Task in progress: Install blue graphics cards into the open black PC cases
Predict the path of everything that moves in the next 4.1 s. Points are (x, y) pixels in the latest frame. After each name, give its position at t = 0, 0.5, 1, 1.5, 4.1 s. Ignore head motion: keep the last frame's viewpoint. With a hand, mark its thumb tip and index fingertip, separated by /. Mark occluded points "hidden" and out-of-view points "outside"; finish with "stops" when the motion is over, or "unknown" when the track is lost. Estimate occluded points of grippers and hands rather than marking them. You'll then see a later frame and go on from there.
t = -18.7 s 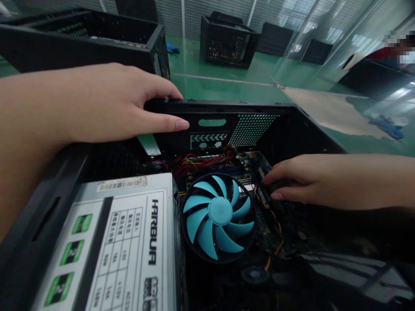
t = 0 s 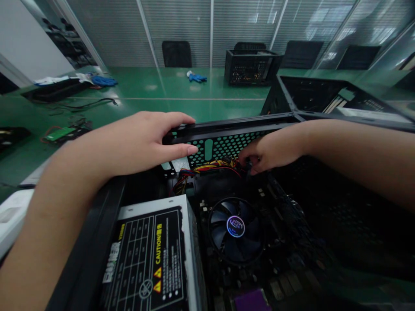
black PC case with black fan: (230, 220) (231, 221) (232, 220) (233, 215) (235, 182)
left hand: (200, 149)/(196, 125) (199, 149)/(196, 126) (196, 149)/(194, 126) (195, 150)/(194, 126) (178, 136)/(180, 142)
right hand: (251, 173)/(244, 171) (251, 175)/(244, 172) (250, 178)/(252, 176) (251, 178)/(249, 176) unknown

